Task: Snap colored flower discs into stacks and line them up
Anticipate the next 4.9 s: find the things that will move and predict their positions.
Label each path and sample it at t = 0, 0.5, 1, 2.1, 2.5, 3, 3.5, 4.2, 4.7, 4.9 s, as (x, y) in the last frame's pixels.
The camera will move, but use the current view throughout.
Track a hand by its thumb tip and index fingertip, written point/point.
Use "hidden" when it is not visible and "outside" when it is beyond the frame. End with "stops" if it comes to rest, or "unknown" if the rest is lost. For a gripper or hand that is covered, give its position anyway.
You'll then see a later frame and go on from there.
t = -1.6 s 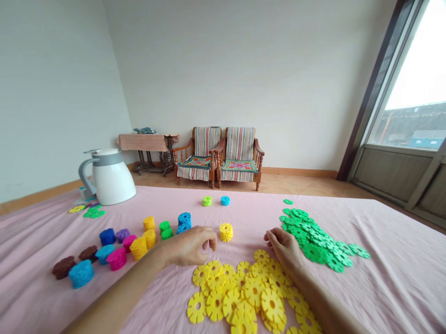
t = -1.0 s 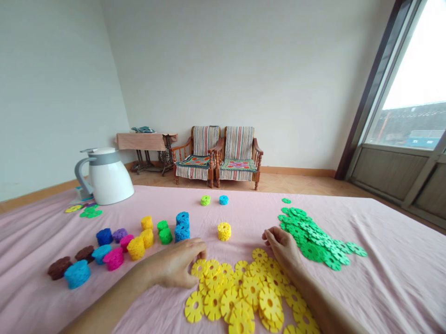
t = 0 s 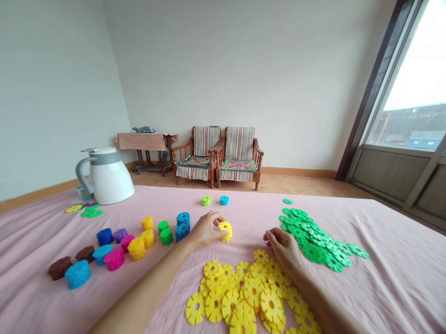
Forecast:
yellow flower disc: hidden hidden (251, 280) (225, 225) (225, 225) (225, 225) (225, 225) hidden hidden hidden
yellow flower disc: (271, 303) (271, 303) (271, 303) (271, 303) (271, 303) (273, 310) (252, 251) (225, 224) stops
left hand: (226, 234)/(225, 224) (255, 307)/(261, 275) (251, 298)/(257, 276) (225, 231)/(227, 224) (257, 276)/(259, 261) outside/(284, 304) (256, 272)/(256, 248) (227, 231)/(225, 222) (248, 260)/(251, 250) (257, 286)/(269, 266)

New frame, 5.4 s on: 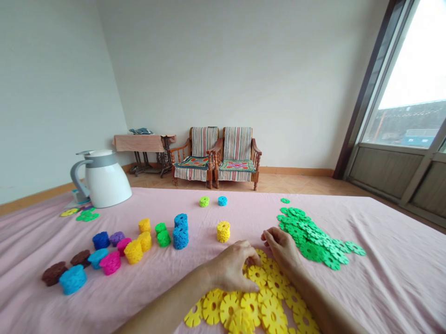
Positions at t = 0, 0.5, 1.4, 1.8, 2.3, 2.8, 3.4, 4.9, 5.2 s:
yellow flower disc: (256, 276) (221, 221) (223, 224) (223, 225) (223, 225) hidden hidden hidden hidden
yellow flower disc: hidden hidden hidden (256, 277) (257, 276) (228, 227) (223, 224) stops
left hand: (260, 296)/(261, 269) (223, 228)/(220, 218) (236, 246)/(237, 241) (258, 296)/(263, 270) (262, 296)/(259, 270) (233, 233)/(231, 223) (223, 228)/(222, 223) (238, 273)/(244, 267) (238, 297)/(244, 274)

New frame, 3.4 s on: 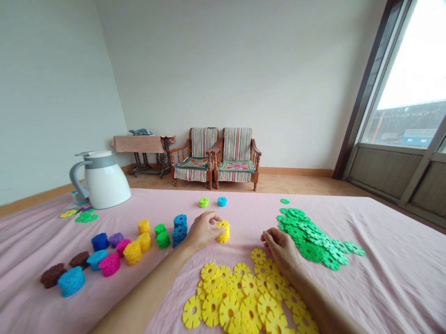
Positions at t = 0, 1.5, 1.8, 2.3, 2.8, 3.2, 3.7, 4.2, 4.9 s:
yellow flower disc: hidden hidden (237, 278) (237, 277) (220, 219) (222, 223) (223, 225) (223, 225) hidden
left hand: (223, 229)/(222, 223) (237, 274)/(244, 268) (237, 298)/(244, 275) (238, 298)/(246, 276) (220, 226)/(225, 215) (220, 230)/(226, 221) (211, 226)/(216, 211) (212, 243)/(216, 225) (213, 251)/(221, 233)
right hand: (264, 233)/(263, 242) (264, 232)/(263, 243) (264, 233)/(263, 242) (264, 232)/(263, 242) (265, 233)/(263, 243) (265, 233)/(263, 243) (265, 233)/(263, 242) (254, 234)/(247, 232) (235, 239)/(230, 236)

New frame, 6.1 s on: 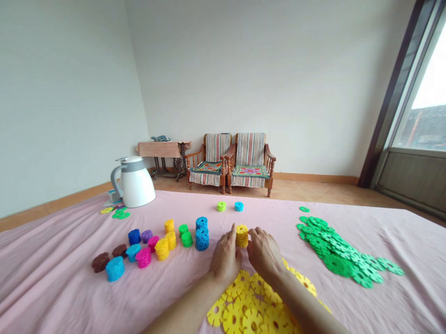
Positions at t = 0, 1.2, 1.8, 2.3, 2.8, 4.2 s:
stack of yellow flower discs: (242, 236) (242, 236) (242, 235) (241, 236) (241, 236) (223, 225)
left hand: (236, 252)/(238, 222) (233, 250)/(236, 221) (232, 252)/(231, 220) (228, 251)/(236, 237) (224, 275)/(235, 274) (223, 277)/(235, 275)
right hand: (254, 241)/(250, 240) (255, 241)/(250, 242) (254, 243)/(251, 249) (258, 244)/(251, 248) (260, 252)/(249, 253) (236, 244)/(224, 236)

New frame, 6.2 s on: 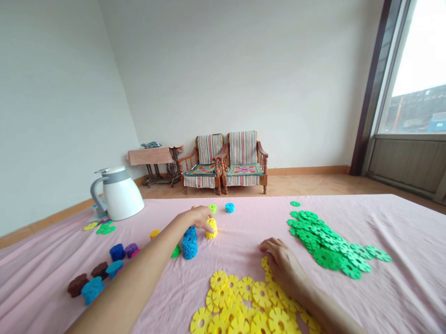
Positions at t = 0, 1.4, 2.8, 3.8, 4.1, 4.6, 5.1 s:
left hand: (212, 234)/(210, 225) (212, 233)/(214, 225) (213, 322)/(225, 294) (242, 302)/(248, 282) (245, 303)/(246, 279) (248, 305)/(249, 271) (242, 296)/(242, 275)
right hand: (270, 254)/(260, 254) (271, 255)/(260, 255) (273, 252)/(261, 250) (263, 290)/(252, 272) (262, 275)/(253, 270) (266, 257)/(258, 254) (281, 249)/(276, 247)

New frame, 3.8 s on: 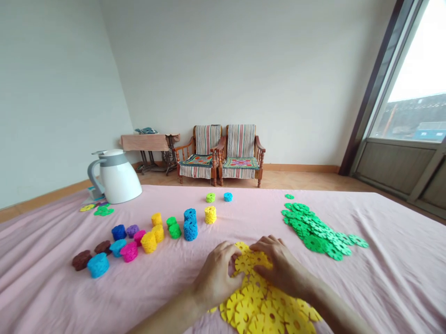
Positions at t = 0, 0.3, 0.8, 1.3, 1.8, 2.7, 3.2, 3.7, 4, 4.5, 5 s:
yellow flower disc: hidden hidden (244, 263) (240, 260) (226, 249) (227, 249) hidden hidden hidden hidden hidden
yellow flower disc: hidden hidden hidden (240, 247) (240, 247) (231, 240) (227, 247) (227, 247) (227, 247) hidden hidden
left hand: (240, 276)/(246, 260) (242, 277)/(244, 258) (245, 279)/(247, 251) (240, 271)/(240, 255) (228, 259)/(229, 243) (229, 251)/(233, 238) (224, 258)/(229, 245) (228, 260)/(234, 246) (228, 261)/(233, 244) (244, 261)/(253, 252) (243, 260)/(249, 248)
right hand: (259, 267)/(250, 252) (259, 254)/(251, 251) (263, 240)/(256, 237) (277, 234)/(271, 233) (282, 233)/(276, 232) (281, 233)/(276, 232) (280, 234)/(275, 233) stops

